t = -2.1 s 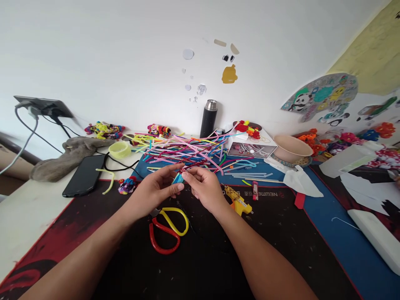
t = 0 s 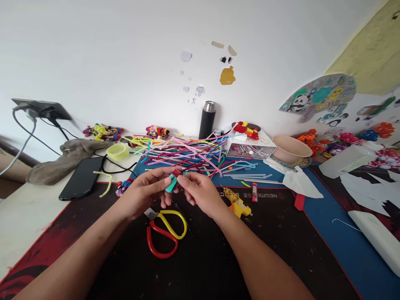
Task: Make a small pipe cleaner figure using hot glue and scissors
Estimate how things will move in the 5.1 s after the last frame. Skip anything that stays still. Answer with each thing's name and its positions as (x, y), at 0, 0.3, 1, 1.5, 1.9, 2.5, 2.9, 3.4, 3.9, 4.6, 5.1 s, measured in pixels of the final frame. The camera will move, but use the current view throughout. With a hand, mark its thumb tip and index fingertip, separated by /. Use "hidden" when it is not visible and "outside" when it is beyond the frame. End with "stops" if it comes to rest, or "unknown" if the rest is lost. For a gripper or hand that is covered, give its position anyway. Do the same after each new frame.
small teal and red pipe cleaner figure: (173, 182) (173, 184) (174, 182) (174, 186) (174, 184) (173, 181) (174, 181) (174, 181) (180, 183) (179, 182) (164, 174)
left hand: (174, 180)/(180, 171) (174, 181)/(185, 175) (179, 184)/(191, 176) (183, 194)/(188, 172) (182, 193)/(184, 175) (181, 191)/(181, 171) (181, 192)/(181, 171) (180, 193)/(181, 169) (185, 192)/(186, 165) (186, 189)/(181, 174) (173, 174)/(170, 168)
right hand: (177, 175)/(180, 189) (177, 177)/(180, 185) (177, 176)/(178, 182) (174, 177)/(183, 183) (174, 178)/(181, 184) (178, 174)/(184, 185) (179, 173)/(185, 185) (180, 172)/(184, 186) (182, 170)/(185, 190) (182, 170)/(188, 192) (183, 168)/(182, 187)

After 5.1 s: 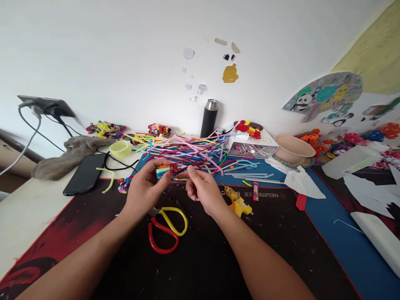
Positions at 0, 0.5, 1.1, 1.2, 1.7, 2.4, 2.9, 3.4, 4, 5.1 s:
small teal and red pipe cleaner figure: (166, 171) (172, 175) stops
left hand: (174, 172)/(172, 166) (181, 174)/(179, 172) (182, 175)/(178, 171) (181, 174)/(178, 171) (182, 175)/(177, 171) (181, 176)/(177, 172) (181, 182)/(180, 178) (181, 182)/(180, 179) (183, 181)/(181, 181) (181, 182)/(176, 184)
right hand: (185, 165)/(183, 185) (183, 169)/(183, 176) (182, 170)/(182, 176) (181, 170)/(181, 176) (179, 174)/(180, 177) (175, 176)/(180, 179) (178, 177)/(179, 170) (180, 176)/(177, 178) (190, 167)/(186, 174) (190, 188)/(190, 186)

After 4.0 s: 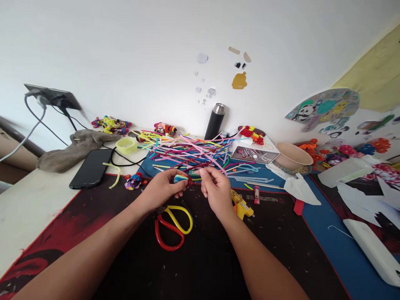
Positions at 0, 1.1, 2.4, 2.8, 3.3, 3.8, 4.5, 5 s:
yellow hot glue gun: (241, 206) (241, 206) (241, 206) (241, 206) (238, 207) (241, 201) (207, 179) (208, 175)
right hand: (200, 168)/(195, 174) (199, 188)/(197, 186) (222, 191)/(219, 197) (245, 212)/(246, 218) (236, 217)/(243, 221) (241, 215)/(247, 220) (203, 191)/(211, 195) (202, 189)/(209, 195)

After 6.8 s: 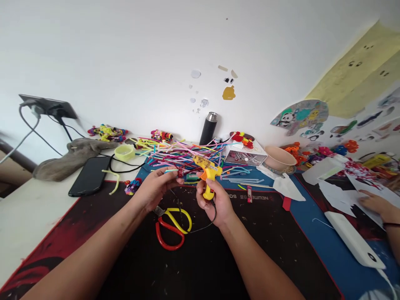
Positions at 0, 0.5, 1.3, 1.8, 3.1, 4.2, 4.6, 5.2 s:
yellow hot glue gun: (209, 171) (208, 164) (200, 175) (199, 176) stops
left hand: (182, 171)/(178, 172) (180, 174)/(175, 183) (177, 170)/(171, 179) (179, 170)/(173, 182) stops
right hand: (206, 178)/(198, 176) (206, 165)/(198, 168) (193, 179)/(195, 193) (191, 181)/(199, 199) (193, 181)/(200, 196) (193, 182)/(200, 197) stops

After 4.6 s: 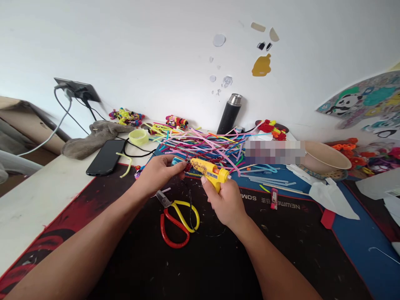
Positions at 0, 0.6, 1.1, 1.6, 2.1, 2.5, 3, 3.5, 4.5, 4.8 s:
small teal and red pipe cleaner figure: (181, 162) (180, 161) (180, 161) (176, 159) (180, 163) (180, 164) (183, 169) (187, 173) (194, 178) (192, 177)
yellow hot glue gun: (211, 172) (210, 173) (211, 172) (232, 183) (241, 203) (239, 202) (243, 206) stops
left hand: (190, 163)/(181, 176) (189, 162)/(181, 175) (189, 161)/(181, 173) (183, 158)/(179, 168) (189, 163)/(183, 174) (189, 163)/(184, 176) (196, 170)/(187, 180) (198, 174)/(189, 181) (202, 169)/(193, 187) (200, 180)/(201, 171)
right hand: (202, 177)/(210, 196) (201, 177)/(210, 197) (202, 177)/(211, 195) (224, 180)/(216, 191) (238, 196)/(228, 208) (236, 200)/(237, 224) (204, 193)/(206, 183) (191, 181)/(195, 169) (193, 182)/(197, 175) (194, 181)/(198, 178)

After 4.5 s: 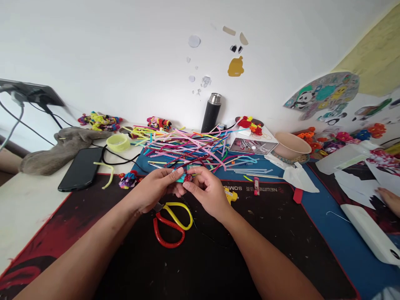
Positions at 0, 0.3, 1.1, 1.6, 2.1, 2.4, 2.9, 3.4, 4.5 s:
left hand: (191, 168)/(184, 186) (190, 179)/(190, 171) (192, 186)/(190, 173) (191, 185)/(190, 176) (191, 184)/(193, 178) (191, 184)/(192, 179) (192, 186)/(192, 181) (192, 184)/(190, 178) (192, 181)/(191, 176)
right hand: (183, 182)/(186, 175) (184, 181)/(187, 177) (188, 183)/(189, 178) (189, 182)/(190, 178) (188, 182)/(190, 179) (189, 182)/(191, 180) (190, 180)/(190, 181) (196, 174)/(192, 182) (194, 177)/(192, 178)

